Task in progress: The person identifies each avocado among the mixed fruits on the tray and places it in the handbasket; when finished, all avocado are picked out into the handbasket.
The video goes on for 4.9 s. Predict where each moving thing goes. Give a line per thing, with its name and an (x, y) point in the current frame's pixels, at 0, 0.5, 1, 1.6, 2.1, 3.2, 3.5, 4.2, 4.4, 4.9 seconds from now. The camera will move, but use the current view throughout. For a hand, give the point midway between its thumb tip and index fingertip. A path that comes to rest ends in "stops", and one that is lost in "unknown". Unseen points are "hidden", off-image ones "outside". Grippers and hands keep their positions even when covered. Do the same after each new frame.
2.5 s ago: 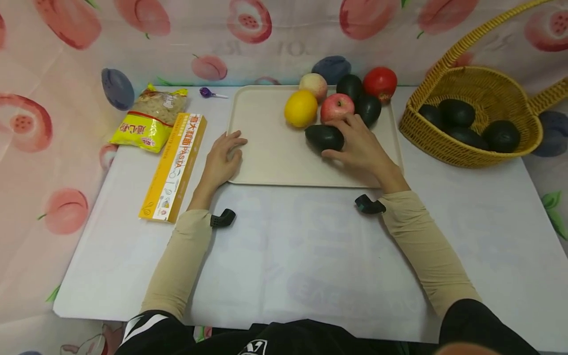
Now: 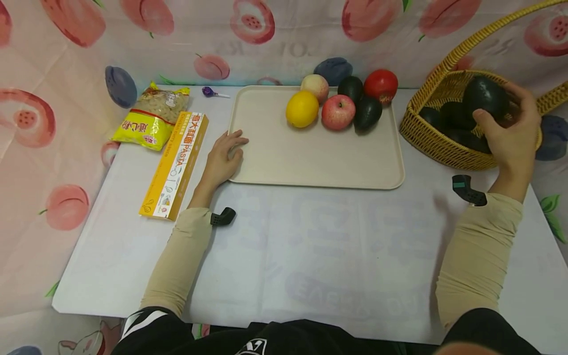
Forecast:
dark green avocado: (485, 100) (495, 105) (499, 108) (478, 117) (475, 119) hidden hidden (476, 121) stops
right hand: (491, 100) (500, 106) (498, 104) (483, 112) (481, 112) (464, 93) (435, 93) (377, 106) (372, 106) (366, 109)

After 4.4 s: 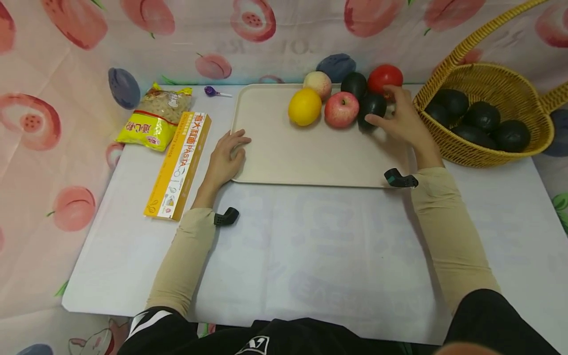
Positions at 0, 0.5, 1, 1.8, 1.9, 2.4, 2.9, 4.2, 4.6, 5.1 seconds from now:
dark green avocado: (372, 110) (372, 109) (376, 106) (406, 113) (411, 113) (440, 117) (470, 115) (522, 96) (519, 100) (508, 99)
right hand: (376, 103) (370, 107) (373, 104) (404, 110) (410, 112) (439, 117) (470, 110) (530, 93) (526, 94) (517, 95)

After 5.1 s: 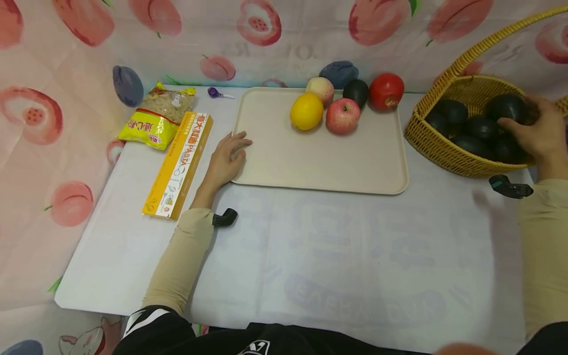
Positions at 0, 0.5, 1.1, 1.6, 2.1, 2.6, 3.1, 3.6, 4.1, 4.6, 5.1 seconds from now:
dark green avocado: (507, 110) (501, 110) (494, 111) stops
right hand: (515, 106) (508, 106) (506, 108) (510, 104) (504, 101) (477, 102) (449, 104) (420, 105) (401, 105) (379, 102) (366, 93)

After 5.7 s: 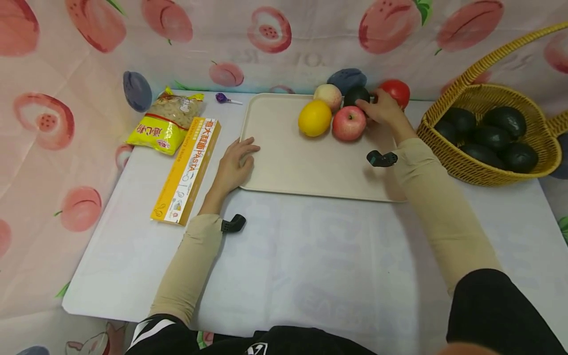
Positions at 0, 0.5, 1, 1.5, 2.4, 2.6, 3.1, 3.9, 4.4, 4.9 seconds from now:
dark green avocado: (358, 99) (355, 97) (362, 95) (384, 93) (438, 92) (456, 91) (490, 93) (503, 100) (500, 98) (494, 102)
right hand: (367, 96) (363, 96) (370, 91) (392, 89) (454, 90) (473, 88) (509, 89) (523, 100) (519, 97) (505, 97)

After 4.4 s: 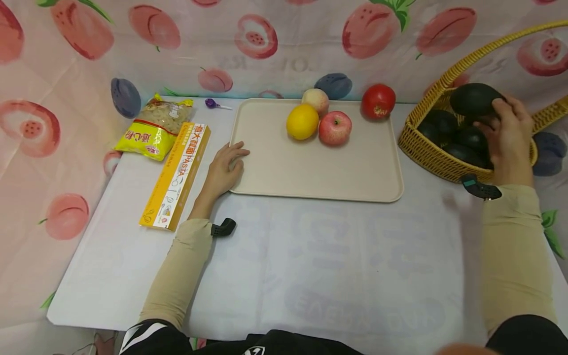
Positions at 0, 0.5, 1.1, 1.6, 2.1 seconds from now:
dark green avocado: (477, 100) (472, 103) (465, 108) stops
right hand: (494, 99) (482, 99) (473, 103) (473, 107) unknown

